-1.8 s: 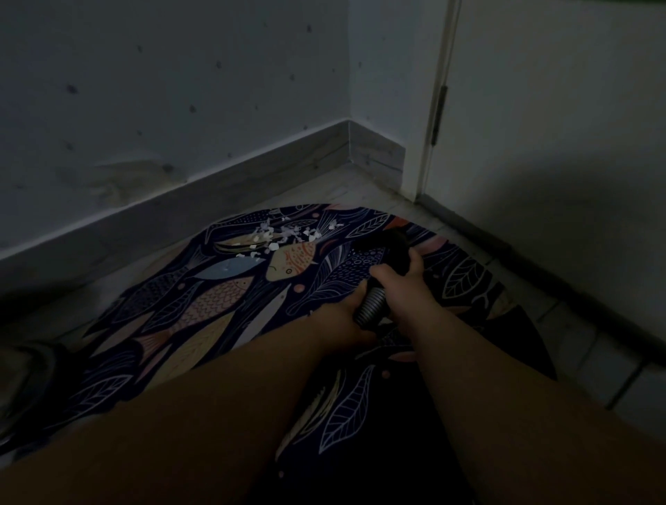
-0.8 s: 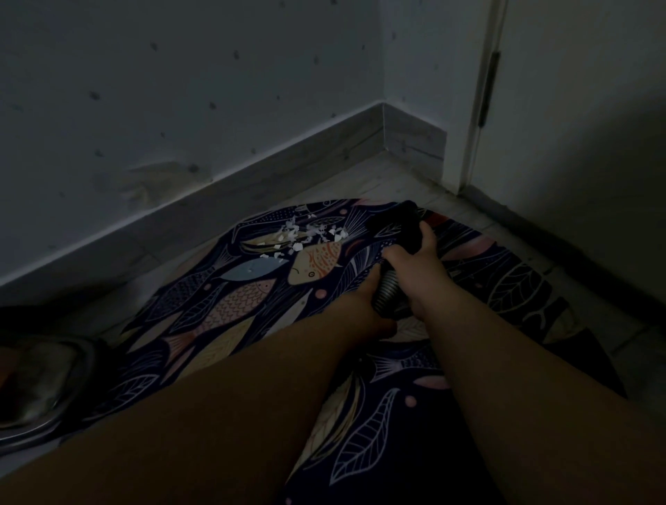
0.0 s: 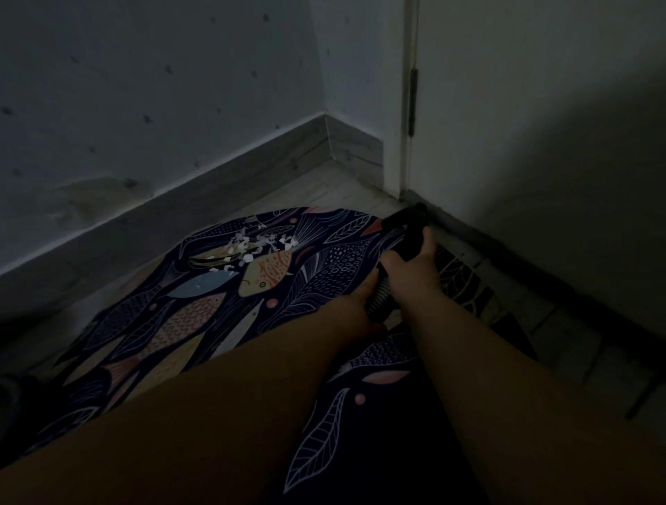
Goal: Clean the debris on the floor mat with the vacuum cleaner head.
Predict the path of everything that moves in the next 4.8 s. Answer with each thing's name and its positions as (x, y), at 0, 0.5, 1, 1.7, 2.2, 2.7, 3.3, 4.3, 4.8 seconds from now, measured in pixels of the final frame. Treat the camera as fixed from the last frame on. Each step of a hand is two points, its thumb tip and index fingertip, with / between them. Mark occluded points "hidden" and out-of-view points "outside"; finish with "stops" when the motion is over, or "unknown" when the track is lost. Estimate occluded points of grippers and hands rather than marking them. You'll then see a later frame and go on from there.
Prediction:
black vacuum nozzle with ribbed hose: (410, 234) (359, 248) (368, 246) (293, 261) (315, 253) (306, 255) (297, 259) (299, 254) (291, 253)
left hand: (386, 326)/(375, 259) (352, 341)/(328, 277) (359, 346)/(336, 280) (286, 360)/(268, 295) (308, 352)/(291, 286) (299, 352)/(280, 291) (294, 357)/(274, 295) (297, 352)/(277, 287) (287, 348)/(267, 287)
right hand: (387, 251)/(429, 225) (339, 265)/(375, 237) (347, 266)/(385, 237) (276, 281)/(313, 250) (299, 272)/(334, 243) (288, 274)/(324, 244) (281, 278)/(316, 246) (283, 272)/(315, 241) (276, 271)/(312, 240)

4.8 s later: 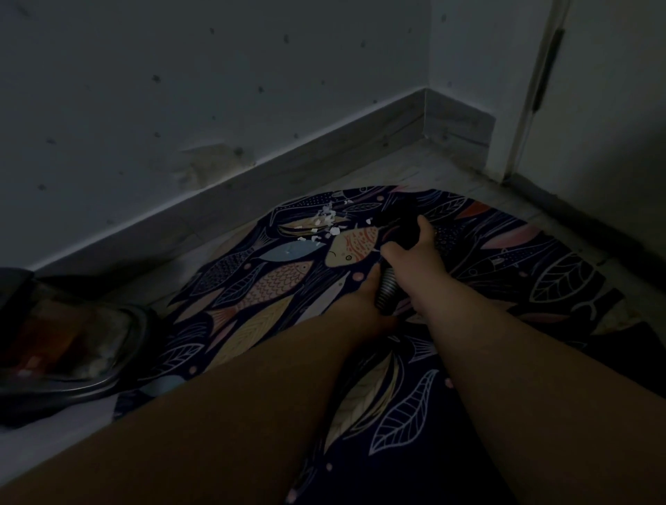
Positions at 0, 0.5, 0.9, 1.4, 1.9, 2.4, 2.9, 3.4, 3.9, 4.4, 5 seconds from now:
black vacuum nozzle with ribbed hose: (405, 225) (397, 222) (386, 226) (368, 232) (402, 222) (399, 220) (396, 224) (371, 230) (309, 249) (265, 254) (249, 245)
left hand: (396, 318)/(376, 256) (394, 314)/(369, 253) (387, 322)/(365, 258) (369, 326)/(348, 266) (403, 314)/(383, 250) (398, 307)/(376, 247) (393, 315)/(372, 254) (364, 320)/(344, 258) (303, 338)/(282, 273) (249, 341)/(241, 279) (230, 331)/(231, 272)
right hand: (387, 241)/(423, 215) (381, 238)/(413, 215) (372, 242)/(401, 219) (353, 249)/(383, 223) (388, 233)/(419, 205) (386, 233)/(413, 211) (383, 237)/(412, 215) (356, 242)/(391, 222) (293, 263)/(334, 240) (254, 267)/(301, 246) (235, 261)/(287, 237)

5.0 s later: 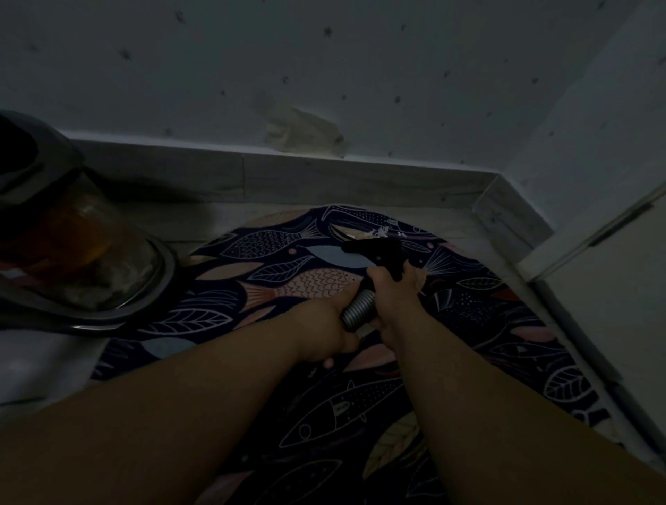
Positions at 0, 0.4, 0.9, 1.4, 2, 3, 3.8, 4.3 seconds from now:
black vacuum nozzle with ribbed hose: (387, 257) (418, 260) (441, 264) (411, 247) (391, 239) (460, 270) (405, 245) (424, 249)
left hand: (356, 340)/(361, 275) (379, 338)/(385, 278) (408, 338)/(407, 279) (380, 324)/(381, 264) (361, 316)/(362, 259) (427, 342)/(430, 290) (383, 322)/(376, 265) (398, 325)/(396, 267)
right hand: (363, 264)/(400, 259) (396, 272)/(430, 269) (424, 271)/(456, 272) (388, 256)/(422, 254) (371, 253)/(402, 246) (443, 283)/(471, 278) (387, 257)/(414, 252) (401, 259)/(431, 252)

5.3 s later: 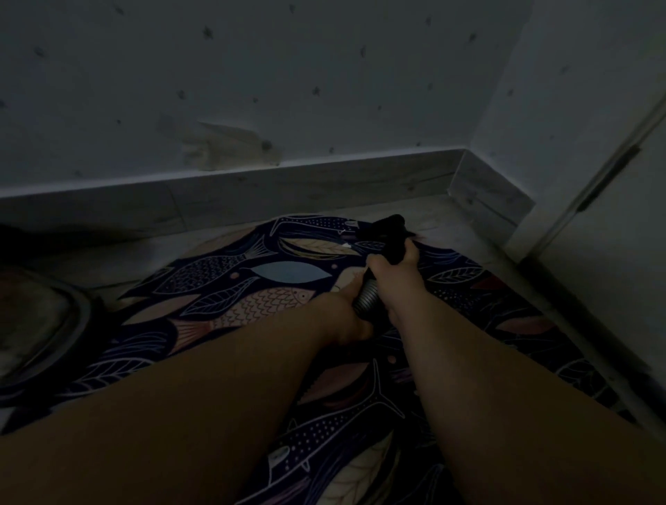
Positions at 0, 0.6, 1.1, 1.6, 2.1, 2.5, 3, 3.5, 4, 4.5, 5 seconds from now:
black vacuum nozzle with ribbed hose: (391, 239) (386, 240) (449, 261) (406, 258) (370, 270) (466, 298) (631, 359) (579, 325) (476, 264) (334, 239) (181, 266)
left hand: (371, 327)/(357, 267) (374, 327)/(359, 268) (426, 355)/(406, 294) (394, 362)/(380, 289) (354, 380)/(344, 304) (446, 411)/(430, 327) (567, 463)/(563, 372) (521, 421)/(517, 340) (441, 355)/(428, 291) (334, 350)/(304, 287) (219, 379)/(164, 323)
right hand: (372, 255)/(408, 240) (370, 253)/(404, 235) (428, 276)/(467, 259) (381, 273)/(416, 252) (353, 283)/(386, 264) (442, 307)/(478, 291) (590, 363)/(631, 353) (543, 332)/(588, 325) (451, 276)/(491, 265) (309, 253)/(350, 235) (158, 293)/(210, 249)

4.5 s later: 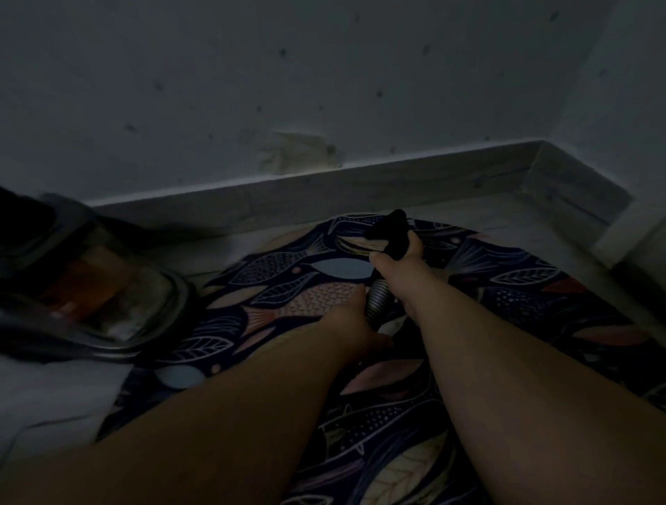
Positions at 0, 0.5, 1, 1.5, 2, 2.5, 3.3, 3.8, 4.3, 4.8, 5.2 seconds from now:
black vacuum nozzle with ribbed hose: (394, 235) (259, 256) (221, 281) (376, 267) (537, 274) outside (663, 326) (515, 339) (274, 340) (137, 369) (145, 380)
left hand: (393, 341)/(364, 280) (289, 355)/(245, 304) (253, 371)/(211, 323) (403, 369)/(365, 316) (567, 384)/(516, 319) outside outside/(609, 366) outside/(472, 386) outside/(241, 391) outside/(111, 426) outside/(125, 436)
right hand: (370, 249)/(411, 232) (241, 279)/(282, 243) (213, 314)/(241, 258) (364, 295)/(393, 251) (506, 292)/(546, 259) outside (601, 350)/(664, 312) (463, 361)/(524, 317) (246, 370)/(306, 312) (116, 411)/(187, 335) (130, 422)/(199, 343)

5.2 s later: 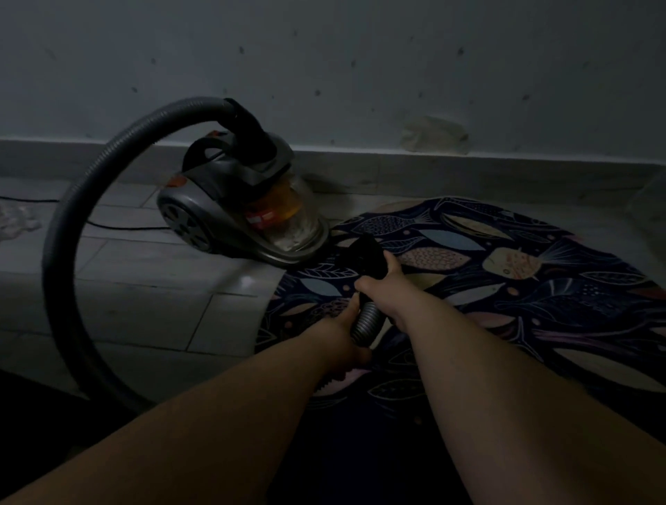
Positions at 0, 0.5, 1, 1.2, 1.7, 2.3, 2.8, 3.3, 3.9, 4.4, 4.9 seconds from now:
black vacuum nozzle with ribbed hose: (370, 259) (487, 286) (615, 328) outside outside outside outside outside (424, 293) (350, 286) (330, 300)
left hand: (373, 354)/(358, 287) (480, 387)/(465, 313) (594, 437)/(583, 353) (655, 467)/(638, 375) outside outside outside outside/(639, 408) (398, 407)/(394, 318) (348, 405)/(336, 312) (344, 423)/(316, 331)
right hand: (356, 282)/(386, 251) (464, 306)/(500, 280) (579, 340)/(623, 322) (644, 363)/outside outside outside outside (653, 400)/outside (395, 311)/(444, 286) (336, 311)/(373, 277) (316, 331)/(350, 284)

